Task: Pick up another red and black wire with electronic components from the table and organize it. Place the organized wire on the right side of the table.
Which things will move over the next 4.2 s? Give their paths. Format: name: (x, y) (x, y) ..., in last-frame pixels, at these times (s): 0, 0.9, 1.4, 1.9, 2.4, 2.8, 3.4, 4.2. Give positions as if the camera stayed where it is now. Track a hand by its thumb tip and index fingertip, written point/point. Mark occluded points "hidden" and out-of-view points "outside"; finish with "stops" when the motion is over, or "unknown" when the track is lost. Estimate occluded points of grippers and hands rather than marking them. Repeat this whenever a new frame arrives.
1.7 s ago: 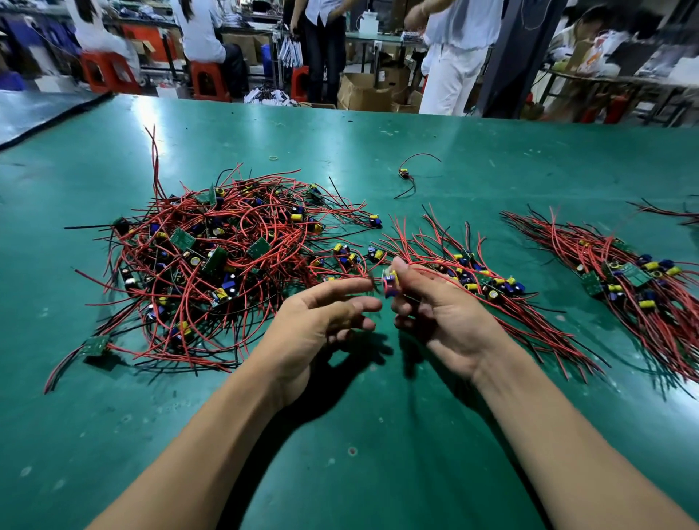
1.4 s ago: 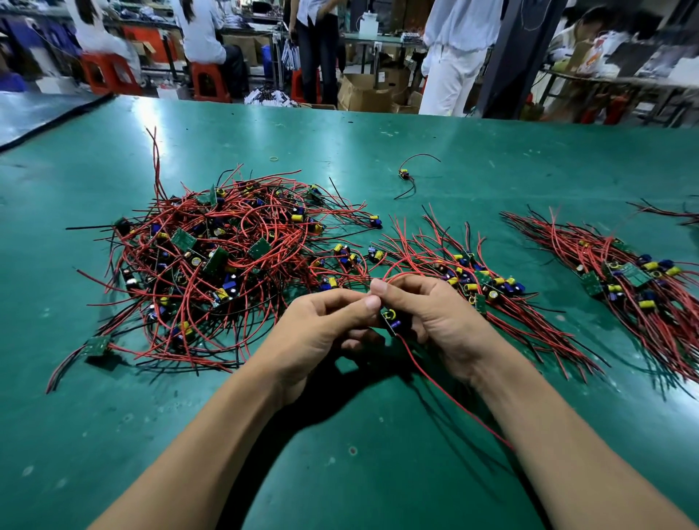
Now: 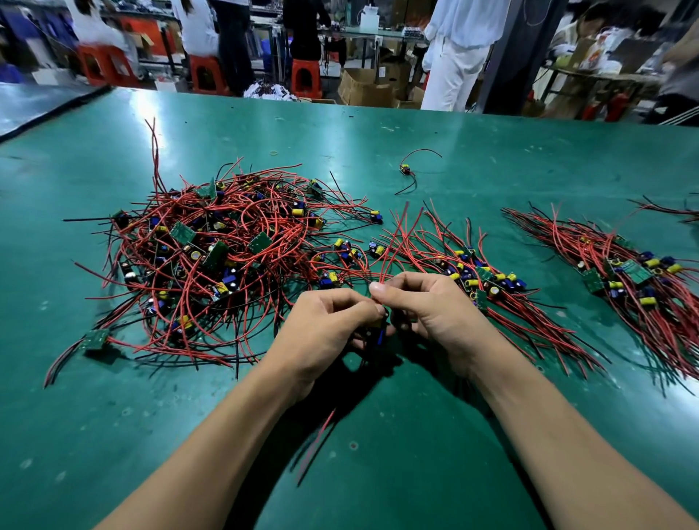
red and black wire with small circuit board: (378, 331) (380, 340) (377, 328) (376, 340) (372, 324) (372, 309) (433, 272) hidden
left hand: (379, 312)/(385, 319) (386, 320)/(393, 330) (377, 311)/(381, 326) (386, 325)/(391, 338) (379, 300)/(386, 319) (324, 253)/(373, 282) (341, 267)/(349, 272) (340, 275)/(354, 264)
right hand: (368, 288)/(379, 298) (428, 238)/(427, 257) (364, 281)/(363, 299) (435, 243)/(422, 261) (441, 230)/(415, 255) (422, 236)/(399, 260) (416, 270)/(423, 259) (378, 300)/(384, 250)

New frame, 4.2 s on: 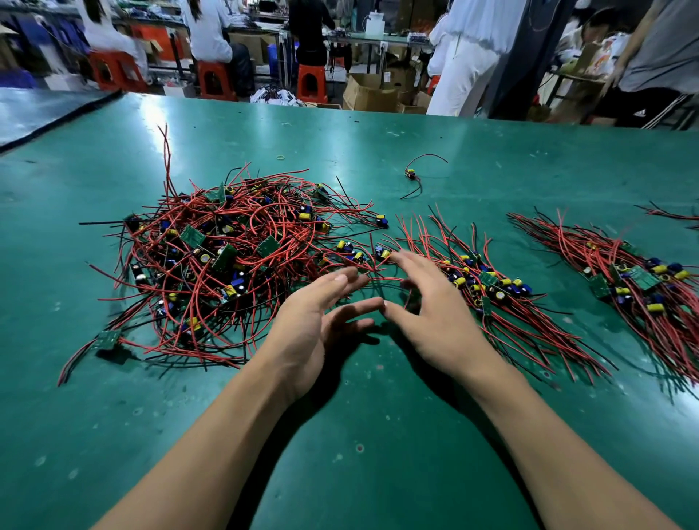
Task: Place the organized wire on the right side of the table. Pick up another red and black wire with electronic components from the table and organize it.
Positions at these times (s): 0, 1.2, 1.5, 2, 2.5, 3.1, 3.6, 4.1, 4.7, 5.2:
red and black wire with small circuit board: (382, 252) (385, 266) (388, 270) (390, 266) (366, 302) (361, 306) (380, 326) (383, 325) (438, 275) (393, 304)
red and black wire with small circuit board: hidden (327, 297) (328, 297) (338, 296) hidden hidden hidden hidden hidden (304, 303)
left hand: (346, 278)/(360, 267) (382, 323)/(388, 307) (387, 328)/(377, 328) (406, 315)/(396, 335) (369, 271)/(381, 285) (353, 272)/(372, 273) (388, 336)/(373, 340) (398, 333)/(378, 328) (394, 289)/(385, 305) (395, 311)/(393, 301)
right hand: (384, 304)/(389, 254) (396, 293)/(387, 284) (384, 299)/(397, 307) (408, 274)/(406, 261) (363, 318)/(367, 299) (382, 274)/(372, 297) (390, 272)/(388, 262) (377, 308)/(372, 288) (430, 257)/(431, 236) (383, 281)/(388, 269)

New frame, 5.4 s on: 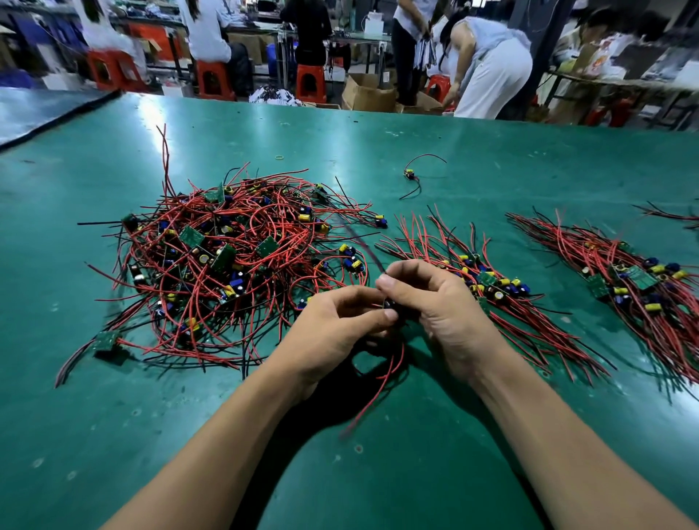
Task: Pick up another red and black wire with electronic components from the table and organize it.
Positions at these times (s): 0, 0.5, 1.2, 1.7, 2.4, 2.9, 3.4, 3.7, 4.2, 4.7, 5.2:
red and black wire with small circuit board: (392, 308) (394, 306) (385, 338) (375, 329) (363, 332) (362, 329) (361, 338) (356, 336) (368, 306) (352, 280) (410, 274)
left hand: (390, 318)/(393, 307) (388, 310)/(398, 312) (384, 321)/(393, 326) (388, 315)/(393, 320) (378, 318)/(382, 322) (377, 311)/(383, 320) (385, 317)/(384, 330) (378, 317)/(377, 326) (375, 284)/(376, 300) (347, 257)/(348, 275) (383, 286)/(408, 301)
right hand: (379, 282)/(384, 275) (391, 284)/(388, 276) (377, 303)/(387, 302) (387, 271)/(399, 279) (424, 244)/(426, 259) (407, 253)/(395, 273) (394, 276)/(398, 284) (411, 259)/(417, 268) (403, 265)/(395, 276) (371, 277)/(371, 278) (420, 248)/(406, 264)

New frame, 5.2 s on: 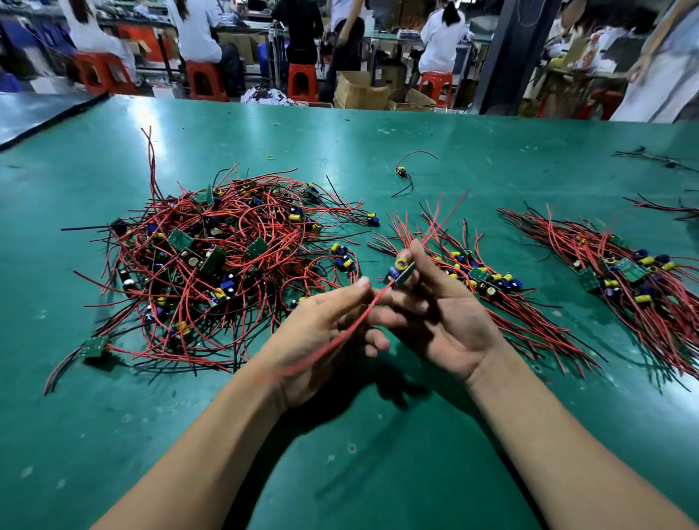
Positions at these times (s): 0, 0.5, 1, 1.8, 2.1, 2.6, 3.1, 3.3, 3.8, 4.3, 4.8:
red and black wire with small circuit board: (401, 272) (388, 314) (383, 311) (379, 333) (374, 328) (377, 333) (375, 339) (372, 332) (370, 330) (376, 349) (373, 348)
left hand: (374, 285)/(399, 298) (385, 310)/(378, 300) (375, 305)/(383, 299) (380, 320)/(382, 315) (373, 318)/(374, 320) (381, 323)/(379, 324) (381, 327)/(381, 329) (378, 320)/(380, 323) (372, 312)/(380, 317) (384, 333)/(392, 341) (384, 330)/(389, 338)
right hand: (410, 245)/(396, 262) (368, 282)/(364, 294) (367, 285)/(359, 293) (365, 290)/(375, 298) (363, 289)/(365, 303) (380, 276)/(383, 281) (399, 261)/(400, 255) (401, 259)/(402, 258) (363, 296)/(360, 307) (389, 269)/(393, 280) (412, 245)/(414, 265)

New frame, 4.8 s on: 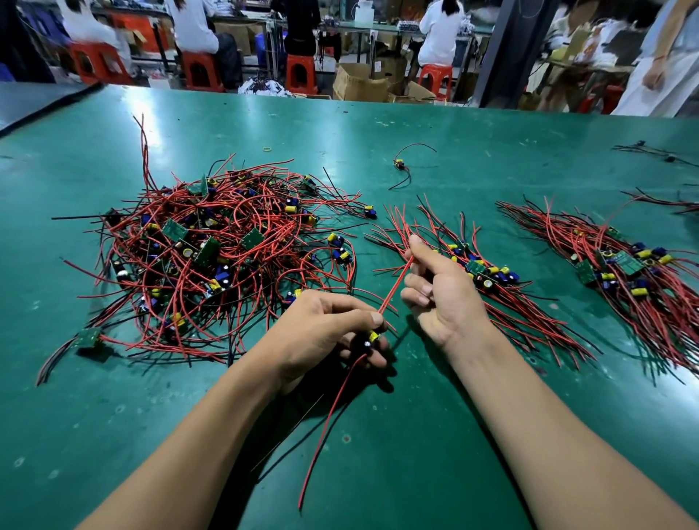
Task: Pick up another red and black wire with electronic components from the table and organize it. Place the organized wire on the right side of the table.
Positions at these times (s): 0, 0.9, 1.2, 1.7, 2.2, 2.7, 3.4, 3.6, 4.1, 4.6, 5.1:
red and black wire with small circuit board: (368, 341) (364, 316) (364, 302) (390, 292) (425, 281) (422, 284) (416, 289) (416, 289) (416, 289) hidden hidden
red and black wire with small circuit board: (292, 297) hidden hidden hidden (313, 288) (312, 290) (358, 272) (364, 265) (423, 296) (390, 308) (359, 313)
left hand: (380, 323)/(385, 331) (343, 271)/(368, 294) (324, 253)/(367, 279) (339, 285)/(350, 288) (335, 295)/(320, 264) (324, 292)/(327, 275) (337, 265)/(323, 241) (322, 264)/(316, 257) (328, 260)/(319, 261) (382, 293)/(398, 306) (359, 289)/(377, 300)
right hand: (409, 238)/(410, 257) (417, 232)/(394, 255) (358, 268)/(374, 275) (363, 290)/(374, 277) (408, 279)/(411, 265) (360, 297)/(375, 298) (445, 219)/(436, 226) (451, 218)/(440, 227) (459, 215)/(450, 227) (422, 230)/(408, 240) (359, 275)/(353, 289)

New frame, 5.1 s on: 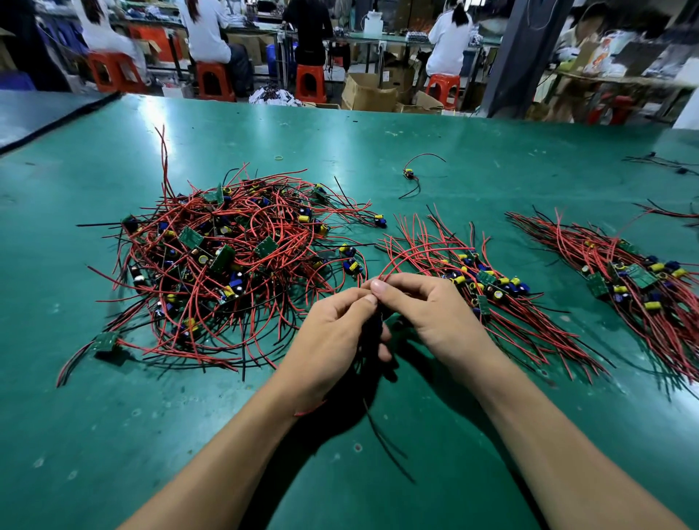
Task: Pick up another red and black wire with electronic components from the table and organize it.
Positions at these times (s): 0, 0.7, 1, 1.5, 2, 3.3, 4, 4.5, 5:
red and black wire with small circuit board: (372, 322) (373, 339) (374, 343) (374, 345) (376, 348) (360, 274) (390, 315) (388, 319) (386, 327)
left hand: (371, 298)/(389, 309) (376, 315)/(387, 338) (380, 316)/(396, 337) (379, 321)/(394, 342) (381, 320)/(395, 343) (355, 265)/(347, 265) (388, 296)/(389, 304) (383, 305)/(387, 304) (383, 310)/(389, 312)
right hand: (372, 284)/(365, 298) (382, 272)/(376, 292) (399, 259)/(397, 274) (411, 252)/(431, 282) (424, 252)/(423, 273) (373, 275)/(363, 279) (376, 276)/(374, 295) (379, 278)/(382, 298) (374, 287)/(384, 296)

